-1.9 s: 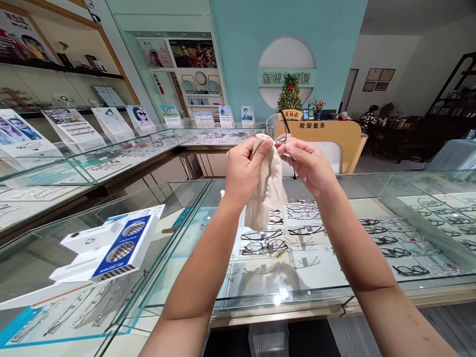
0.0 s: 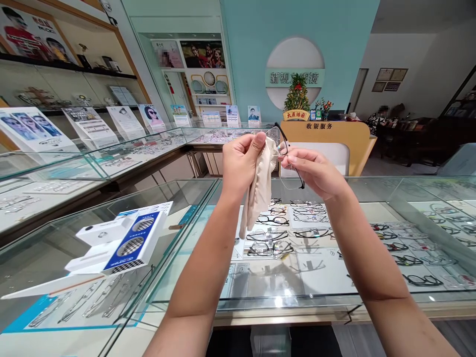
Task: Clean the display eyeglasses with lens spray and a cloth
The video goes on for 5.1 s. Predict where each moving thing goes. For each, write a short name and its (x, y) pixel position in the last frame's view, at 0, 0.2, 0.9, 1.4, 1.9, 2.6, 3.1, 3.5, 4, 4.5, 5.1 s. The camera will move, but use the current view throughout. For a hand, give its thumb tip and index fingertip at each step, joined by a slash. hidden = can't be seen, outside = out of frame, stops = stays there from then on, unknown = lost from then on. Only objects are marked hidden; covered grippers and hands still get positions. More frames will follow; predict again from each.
half-rim eyeglasses with black temples: (283, 151) (282, 161) (286, 158) (287, 160) (288, 161) (298, 154) (307, 156) (309, 166) (285, 137) (297, 132) (298, 129)
beige cleaning cloth: (260, 182) (262, 183) (275, 177) (269, 190) (276, 183) (252, 176) (263, 184) (265, 176) (254, 183) (253, 191) (253, 191)
left hand: (270, 129)/(263, 154) (266, 125)/(261, 151) (288, 155)/(280, 143) (282, 141)/(277, 153) (281, 143)/(279, 153) (245, 122)/(250, 135) (303, 170)/(286, 130) (306, 173)/(294, 142) (286, 144)/(259, 123) (282, 141)/(264, 122) (279, 138)/(259, 125)
right hand: (287, 157)/(285, 168) (282, 164)/(282, 175) (286, 158)/(286, 168) (287, 164)/(289, 171) (288, 163)/(290, 172) (304, 153)/(303, 164) (311, 152)/(311, 167) (312, 159)/(317, 175) (313, 156)/(310, 134) (314, 145)/(327, 124) (322, 139)/(335, 118)

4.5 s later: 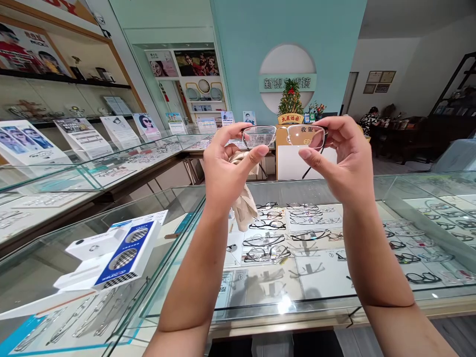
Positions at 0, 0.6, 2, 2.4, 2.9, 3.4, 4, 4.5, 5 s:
half-rim eyeglasses with black temples: (283, 137) (284, 134) (273, 131) (275, 131) (274, 128) (278, 133) (283, 135) (282, 134) (281, 129)
beige cleaning cloth: (244, 196) (244, 197) (238, 160) (239, 158) (240, 158) (241, 160) (247, 203) (253, 198) (253, 197)
left hand: (269, 146)/(252, 129) (267, 144)/(248, 131) (267, 145)/(241, 120) (263, 141)/(241, 118) (263, 142)/(236, 114) (273, 146)/(243, 119) (275, 140)/(251, 125) (277, 140)/(250, 125) (262, 132)/(247, 125)
right hand: (299, 150)/(312, 129) (306, 143)/(320, 122) (299, 146)/(308, 121) (299, 147)/(307, 120) (318, 136)/(317, 134) (323, 129)/(319, 131) (327, 128)/(316, 129) (323, 129)/(317, 134) (323, 130)/(316, 133)

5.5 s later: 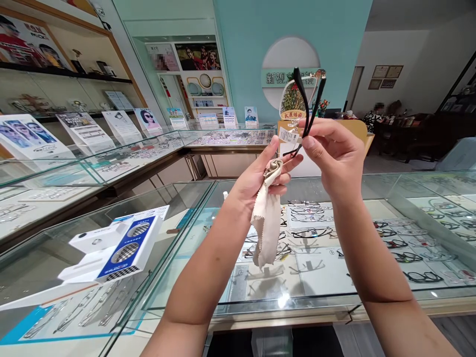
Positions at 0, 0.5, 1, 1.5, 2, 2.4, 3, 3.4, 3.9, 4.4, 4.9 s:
half-rim eyeglasses with black temples: (299, 114) (305, 115) (305, 127) (310, 238) (309, 235) (307, 231) (259, 240) (259, 231) (265, 227) stops
black full-rim eyeglasses with tag: hidden hidden hidden hidden hidden hidden hidden hidden (306, 226) (305, 221) (275, 160)
beige cleaning cloth: (267, 213) (268, 209) (236, 193) (227, 214) (214, 211) (215, 209) (218, 211) (220, 208) (219, 212) (222, 217) (220, 208)
left hand: (284, 131)/(299, 146) (287, 134)/(297, 167) (259, 137)/(253, 162) (259, 133)/(248, 166) (242, 130)/(237, 159) (241, 121)/(237, 164) (238, 128)/(236, 168) (241, 127)/(239, 167) (244, 130)/(241, 169) (257, 138)/(245, 172) (246, 144)/(237, 161)
right hand: (306, 142)/(301, 138) (314, 139)/(307, 137) (315, 145)/(310, 144) (326, 250)/(322, 252) (320, 245)/(318, 245) (319, 241)/(316, 241) (270, 251)/(269, 251) (268, 238)/(270, 242) (315, 217)/(313, 220) (317, 220)/(313, 222) (282, 164)/(277, 167)

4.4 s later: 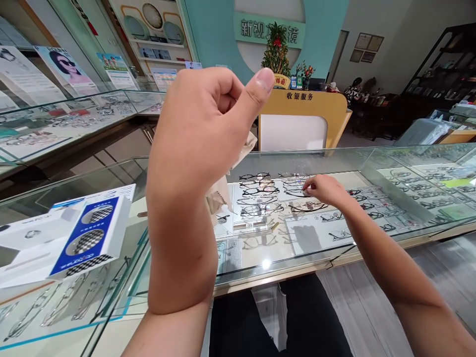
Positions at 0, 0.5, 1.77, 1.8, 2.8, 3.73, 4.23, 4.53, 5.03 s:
black full-rim eyeglasses with tag: (297, 191) (287, 115) (296, 99) (295, 99) (304, 92) (343, 64) (340, 65) (340, 66) (331, 72)
beige cleaning cloth: (222, 186) (216, 174) (267, 160) (267, 160) (247, 182) (267, 183) (263, 194) stops
small white spray bottle: (222, 177) (222, 177) (222, 177) (222, 177) (222, 177) (222, 177) (222, 177) (225, 160) (230, 122)
left hand: (274, 72)/(253, 126) (249, 90)/(238, 115) (286, 95)/(282, 100) (286, 95)/(282, 99) (267, 110)/(277, 106) (271, 156)/(277, 130) (224, 167)/(218, 159) unknown
right hand: (309, 190)/(304, 192) (294, 121)/(287, 125) (300, 100)/(295, 112) (300, 100)/(295, 113) (313, 88)/(304, 108) (348, 64)/(331, 81) (346, 62)/(332, 75) (346, 65)/(332, 83) (340, 64)/(324, 88)

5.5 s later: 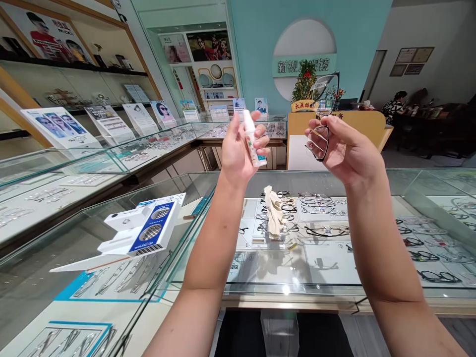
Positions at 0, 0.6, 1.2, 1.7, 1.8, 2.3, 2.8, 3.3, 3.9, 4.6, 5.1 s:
black full-rim eyeglasses with tag: (324, 119) (318, 129) (300, 142) (300, 140) (301, 139) (304, 138) (304, 140) (303, 140) (304, 138) (303, 137) (308, 136)
beige cleaning cloth: (274, 212) (274, 212) (274, 212) (274, 212) (274, 212) (274, 212) (274, 212) (274, 212) (277, 214) (280, 172) (304, 173)
small white spray bottle: (251, 138) (260, 143) (265, 146) (265, 142) (270, 143) (259, 140) (253, 178) stops
left hand: (242, 109)/(263, 113) (265, 118)/(279, 141) (256, 112)/(273, 151) (260, 110)/(278, 147) (264, 112)/(279, 151) (250, 117)/(263, 143) (254, 185)/(252, 178) (256, 192)/(251, 184) (269, 207)/(269, 201) (267, 150)/(267, 156) (299, 141)/(283, 155)
right hand: (323, 115)/(323, 124) (313, 121)/(313, 132) (294, 137)/(298, 145) (298, 134)/(300, 140) (302, 129)/(302, 136) (303, 125)/(305, 134) (303, 124)/(304, 134) (303, 123)/(301, 135) (304, 120)/(302, 134) (302, 123)/(304, 134) (300, 124)/(302, 137)

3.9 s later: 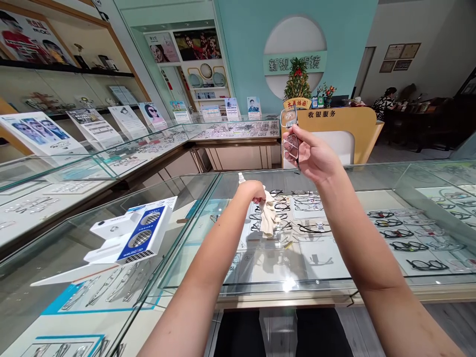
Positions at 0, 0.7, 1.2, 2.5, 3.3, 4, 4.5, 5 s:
black full-rim eyeglasses with tag: (291, 136) (289, 136) (293, 134) (291, 136) (294, 132) (290, 126) (292, 126) (288, 126)
beige cleaning cloth: (268, 213) (265, 172) (277, 171) (268, 167) (285, 178) (285, 178) (285, 177) (278, 172)
left hand: (263, 207)/(262, 201) (256, 150)/(256, 156) (284, 139)/(271, 154) (274, 130)/(265, 147) (298, 139)/(286, 143) (301, 140)/(296, 145) (283, 129)/(291, 137) (294, 136)/(293, 137)

